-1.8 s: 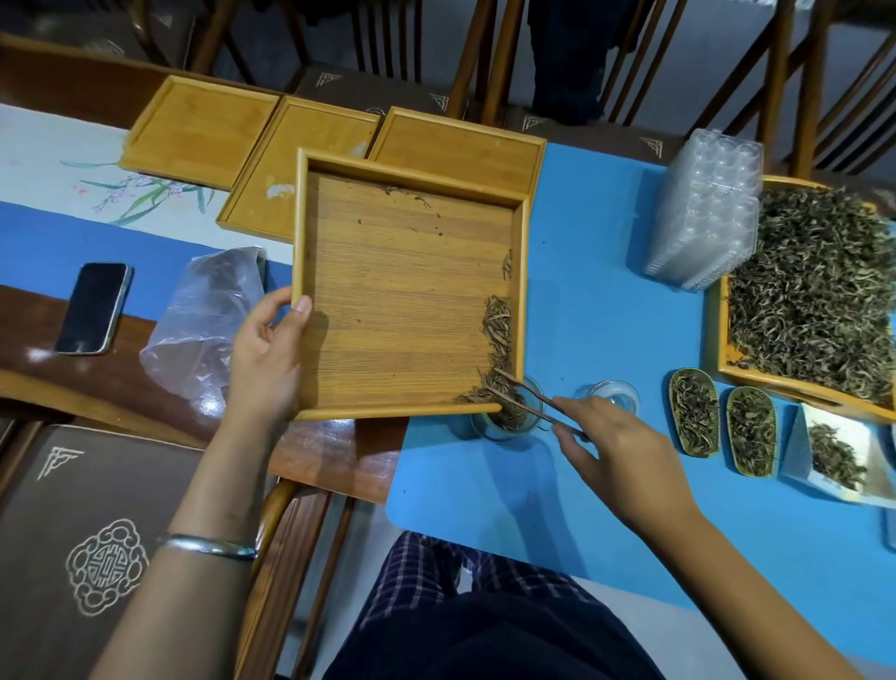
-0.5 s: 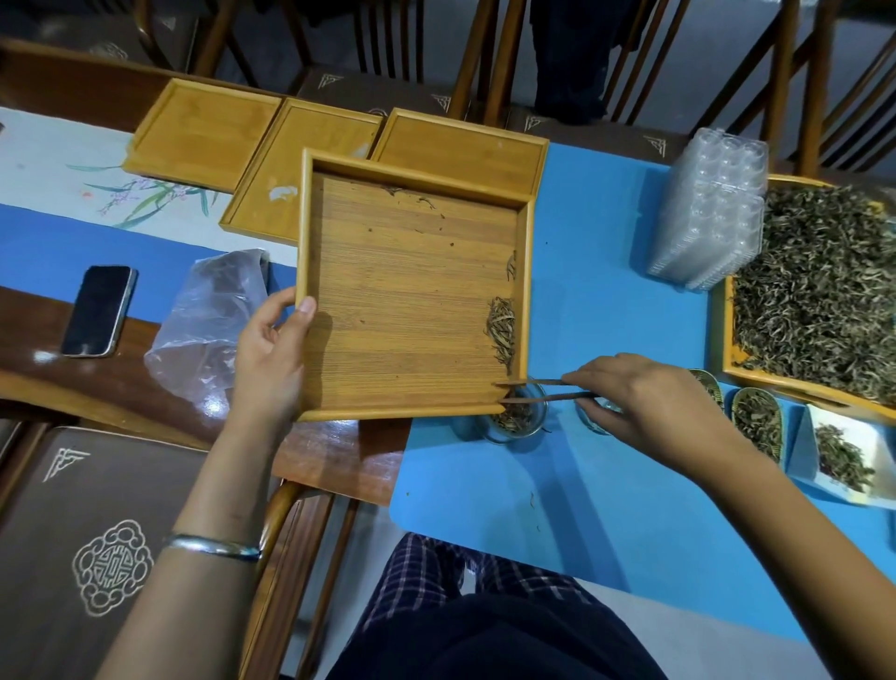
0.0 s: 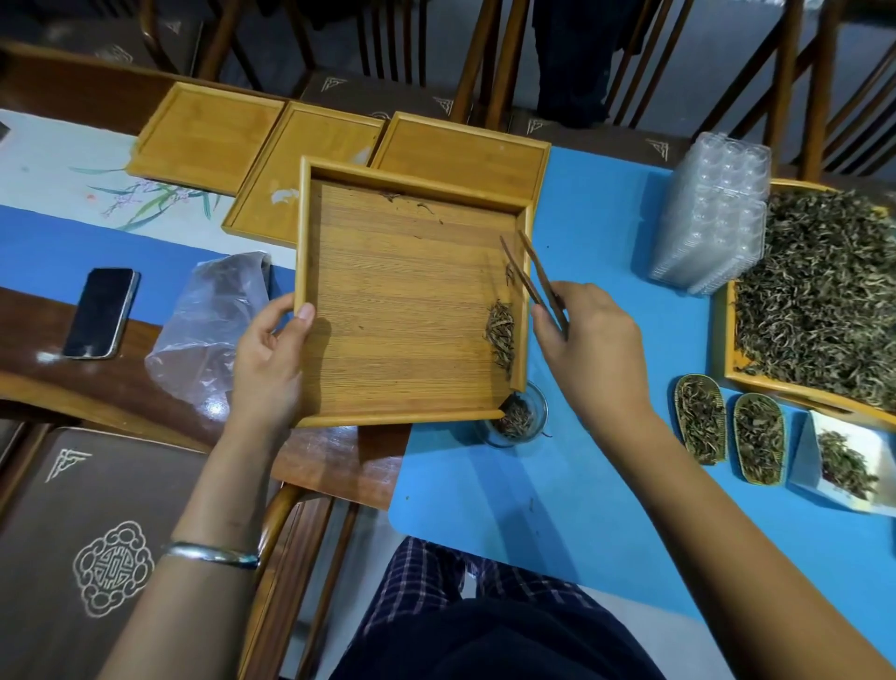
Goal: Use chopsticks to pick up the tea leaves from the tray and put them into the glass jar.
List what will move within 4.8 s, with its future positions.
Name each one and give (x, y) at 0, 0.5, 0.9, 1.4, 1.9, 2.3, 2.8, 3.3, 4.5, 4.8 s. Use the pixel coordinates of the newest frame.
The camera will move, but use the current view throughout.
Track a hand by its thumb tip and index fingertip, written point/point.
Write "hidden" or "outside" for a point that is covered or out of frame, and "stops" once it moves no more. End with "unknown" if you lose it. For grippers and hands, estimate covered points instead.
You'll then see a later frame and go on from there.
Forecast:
wooden tea tongs: (540, 285) (522, 309) (525, 392) (530, 340) (522, 400) (528, 337) (520, 412) (520, 357) (532, 452) (473, 410)
small portion of tea leaves: (500, 334) (502, 336) (502, 373) (511, 418) stops
right hand: (539, 301)/(553, 289) (525, 321)/(536, 330) (526, 408)/(532, 403) (532, 354)/(540, 350) (518, 417)/(533, 424) (521, 354)/(538, 342) (509, 414)/(529, 413) (513, 365)/(531, 362) (528, 454)/(541, 455) (488, 429)/(483, 405)

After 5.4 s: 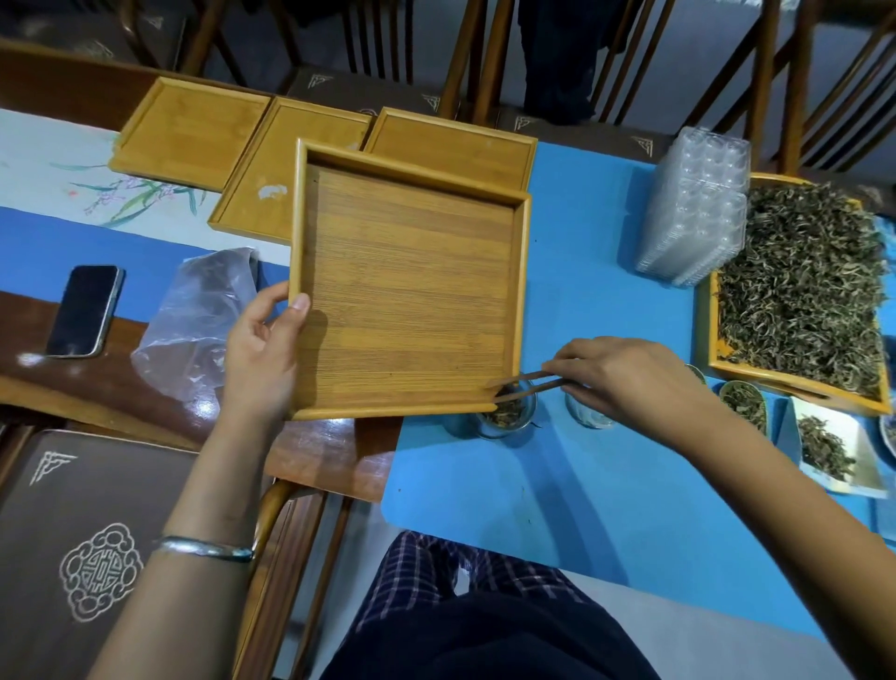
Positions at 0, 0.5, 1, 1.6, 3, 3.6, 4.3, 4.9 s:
deep square bamboo tray: (407, 283) (399, 285) (379, 273) (352, 256) (339, 358) (330, 370) (344, 358) (354, 362)
wooden tea tongs: (543, 383) (517, 391) (565, 385) (491, 258) (435, 327) (419, 331) (433, 323) (487, 267)
left hand: (299, 296)/(303, 287) (290, 301)/(299, 291) (262, 288)/(285, 287) (239, 262)/(261, 265) (266, 369)/(287, 365) (258, 372)/(280, 372) (277, 350)/(278, 347) (281, 329)/(275, 316)
right hand: (559, 379)/(536, 362) (537, 397)/(517, 371) (575, 408)/(572, 392) (488, 261)/(487, 256) (428, 337)/(452, 328) (436, 339)/(448, 331) (443, 331)/(458, 325) (485, 275)/(493, 260)

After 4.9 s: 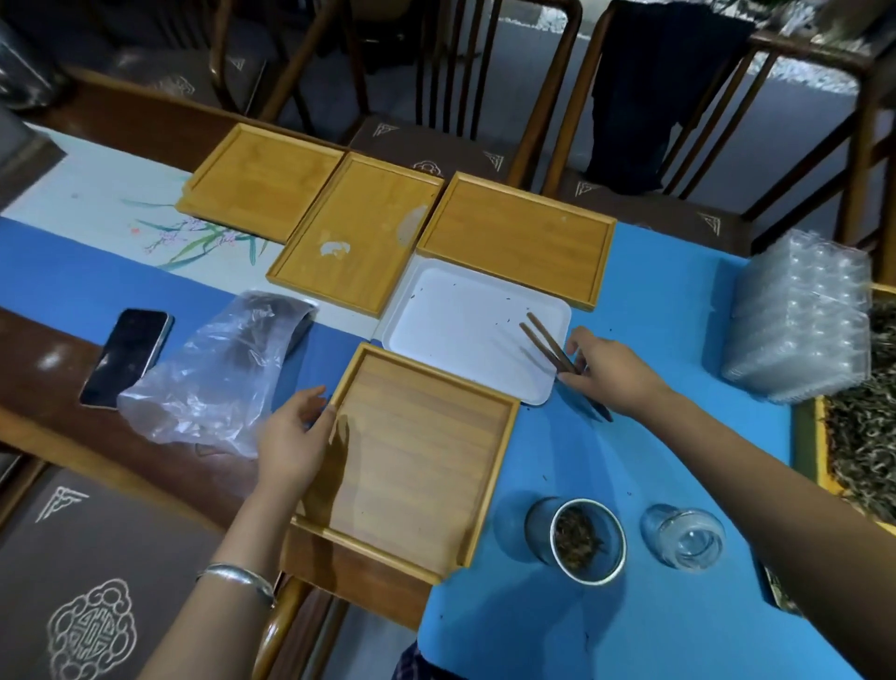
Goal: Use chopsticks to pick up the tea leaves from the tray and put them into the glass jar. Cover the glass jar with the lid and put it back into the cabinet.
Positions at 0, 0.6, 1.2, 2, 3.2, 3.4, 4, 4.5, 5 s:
wooden tea tongs: (564, 365) (563, 388) stops
glass jar: (574, 537) (574, 537) (574, 537) (576, 534) (568, 528) (567, 530) (566, 531) (577, 530) (562, 514)
glass lid with knob: (685, 537) (685, 537) (685, 537) (670, 519) (692, 529) (695, 528) (690, 526) (690, 527) (695, 536)
small portion of tea leaves: (575, 537) (575, 537) (575, 537) (574, 538) (570, 530) (566, 532) (566, 529) (574, 535) (558, 512)
left hand: (330, 408)/(325, 390) (335, 413)/(335, 391) (582, 604)/(568, 476) (597, 589)/(591, 504) (605, 584)/(579, 503) (603, 578)/(575, 506) (600, 581)/(571, 507) (604, 583)/(586, 503) (574, 558)/(570, 476)
right hand: (562, 374)/(572, 358) (582, 387)/(602, 376) (699, 491)/(717, 533) (709, 519)/(668, 510) (739, 522)/(693, 514) (739, 521)/(695, 516) (731, 518)/(688, 517) (732, 520)/(690, 518) (735, 529)/(699, 532)

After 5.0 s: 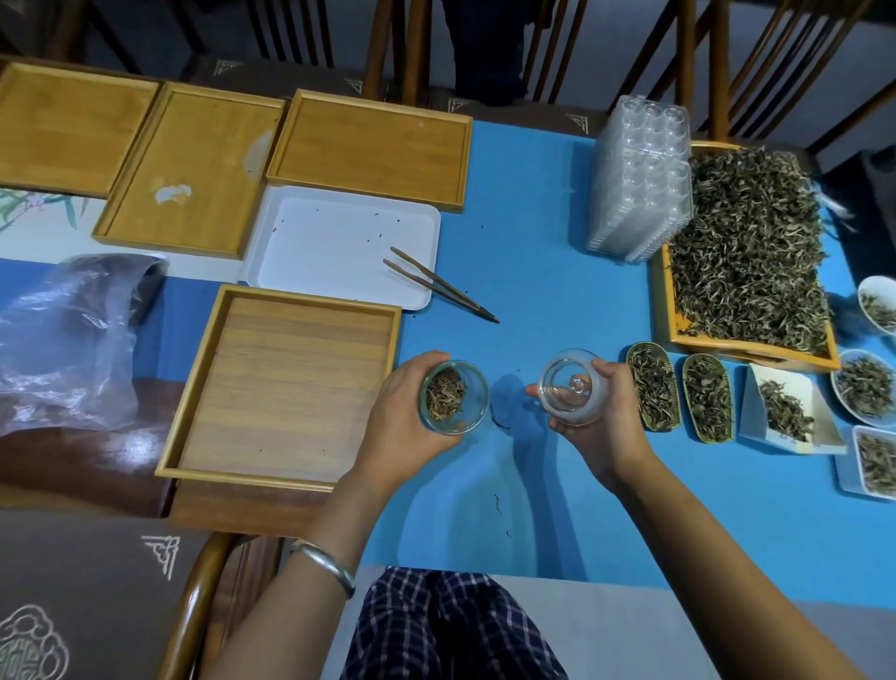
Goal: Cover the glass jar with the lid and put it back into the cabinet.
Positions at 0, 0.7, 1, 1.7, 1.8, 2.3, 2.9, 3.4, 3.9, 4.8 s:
glass jar: (451, 397) (458, 410) (467, 408) (469, 419) (468, 420) (459, 430) (452, 434) (452, 433) (455, 434) (475, 425)
glass lid with knob: (573, 387) (566, 387) (559, 383) (477, 411) (477, 410) (468, 424) (461, 430) (462, 429) (462, 430) (484, 397)
small portion of tea leaves: (444, 394) (459, 412) (465, 414) hidden hidden hidden hidden hidden hidden (466, 442)
left hand: (464, 430)/(447, 358) (488, 441)/(459, 390) (498, 447)/(469, 387) (491, 434)/(483, 389) (491, 440)/(482, 388) (475, 468)/(458, 392) (468, 467)/(450, 403) (471, 466)/(450, 397) (469, 467)/(450, 400) (469, 464)/(460, 391)
right hand: (590, 362)/(562, 374) (584, 360)/(551, 371) (574, 360)/(540, 368) (446, 448)/(458, 370) (447, 447)/(459, 370) (451, 429)/(451, 371) (451, 399)/(441, 394) (452, 394)/(438, 397) (451, 397)/(436, 398) (462, 454)/(479, 378)

